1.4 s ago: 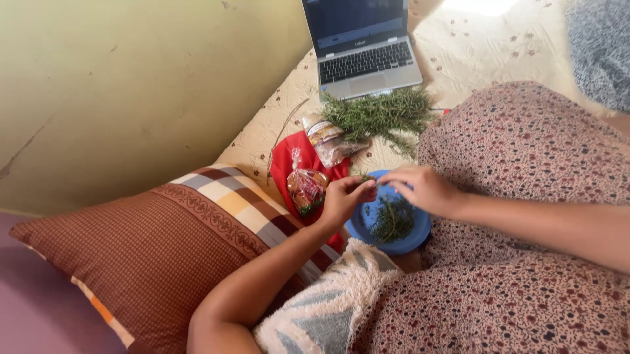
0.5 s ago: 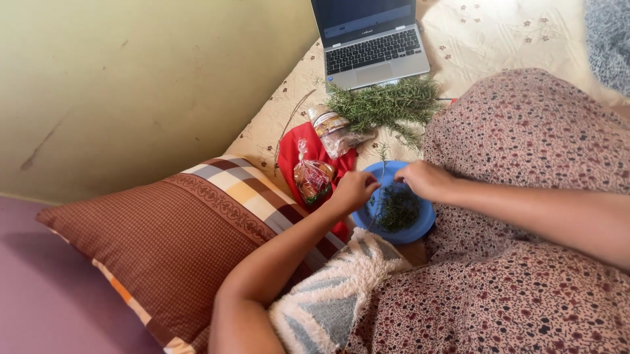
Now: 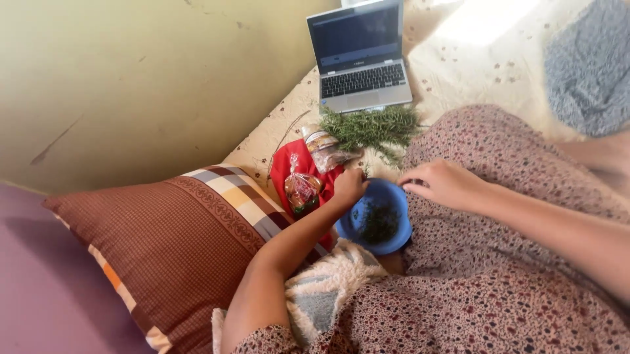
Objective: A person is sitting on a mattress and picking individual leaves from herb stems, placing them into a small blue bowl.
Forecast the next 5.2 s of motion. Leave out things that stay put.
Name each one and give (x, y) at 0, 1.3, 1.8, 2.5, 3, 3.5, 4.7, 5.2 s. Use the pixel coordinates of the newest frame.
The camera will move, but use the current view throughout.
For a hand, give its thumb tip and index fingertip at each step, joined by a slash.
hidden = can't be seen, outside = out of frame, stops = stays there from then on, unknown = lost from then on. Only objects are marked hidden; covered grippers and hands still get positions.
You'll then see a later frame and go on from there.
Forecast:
green rosemary sprig: (365, 179) (351, 193) (340, 198) (334, 189) (332, 193) stops
left hand: (373, 182)/(364, 182) (353, 189)/(349, 185) (343, 198)/(346, 197) (335, 195)/(333, 190) (330, 192)/(334, 192) (331, 192)/(333, 191) (337, 192)/(340, 193) (331, 193)/(338, 194)
right hand: (407, 192)/(400, 191) (403, 131)/(391, 136) (357, 174)/(350, 169) (337, 186)/(336, 182) (336, 191)/(333, 188) (342, 180)/(334, 181) (342, 186)/(338, 185) (342, 185)/(337, 186)

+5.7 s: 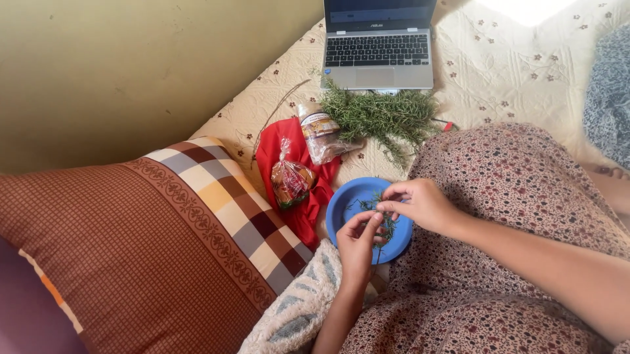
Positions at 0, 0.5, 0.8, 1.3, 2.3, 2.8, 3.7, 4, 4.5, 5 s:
left hand: (379, 213)/(379, 213) (376, 216)/(374, 209) (371, 208)/(375, 208) (372, 214)/(376, 214) (376, 215)/(378, 212) (365, 214)/(369, 215) (375, 216)/(373, 210) (369, 209)/(370, 204) (368, 206)/(375, 208) (352, 206)/(362, 205)

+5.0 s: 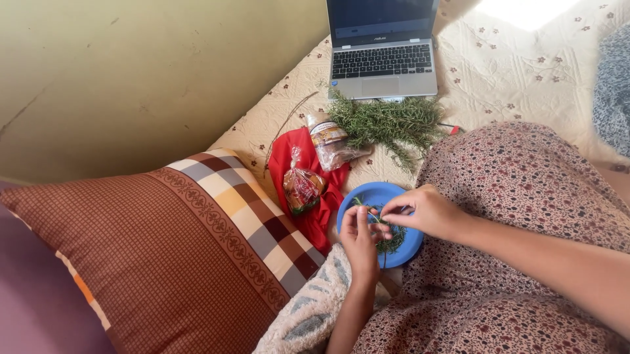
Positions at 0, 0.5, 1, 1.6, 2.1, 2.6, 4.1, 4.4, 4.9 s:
left hand: (359, 209)/(368, 208) (371, 209)/(376, 210) (364, 211)/(370, 211) (382, 214)/(388, 216) (375, 215)/(381, 220) (375, 216)/(377, 212) (387, 210)/(383, 211) (373, 211)/(375, 210) (377, 211)/(376, 206)
right hand: (390, 217)/(381, 213) (385, 212)/(379, 206) (388, 220)/(382, 218) (386, 205)/(383, 201) (390, 196)/(384, 196) (390, 194)/(385, 181) (388, 207)/(383, 202) (391, 213)/(389, 211) (387, 205)/(379, 201)

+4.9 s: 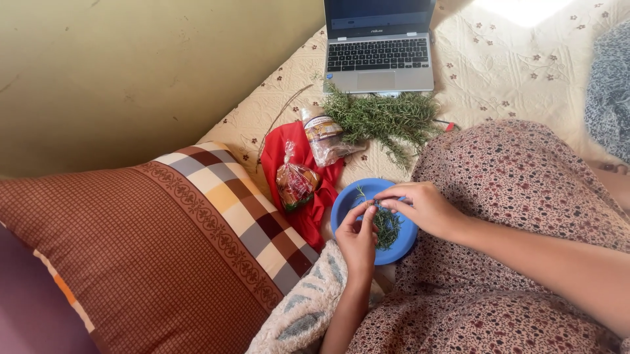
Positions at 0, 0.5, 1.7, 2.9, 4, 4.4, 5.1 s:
left hand: (373, 207)/(372, 202) (382, 211)/(372, 199) (387, 211)/(378, 202) (379, 212)/(379, 211) (384, 216)/(384, 217) stops
right hand: (384, 202)/(376, 198) (386, 204)/(383, 201) (388, 201)/(385, 201) (390, 203)/(385, 199) (392, 196)/(386, 199) (387, 210)/(383, 210) (389, 202)/(387, 204)

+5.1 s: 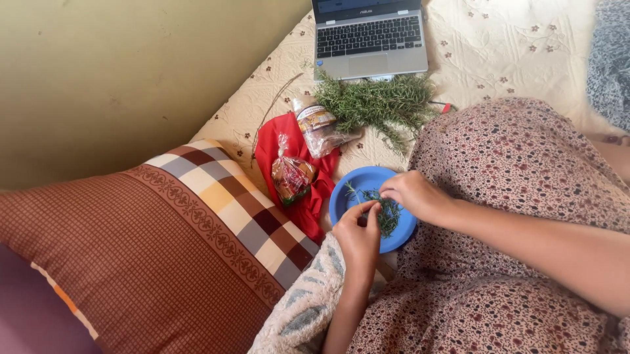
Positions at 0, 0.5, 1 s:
left hand: (377, 207)/(378, 205) (374, 205)/(373, 203) (363, 202)/(372, 195)

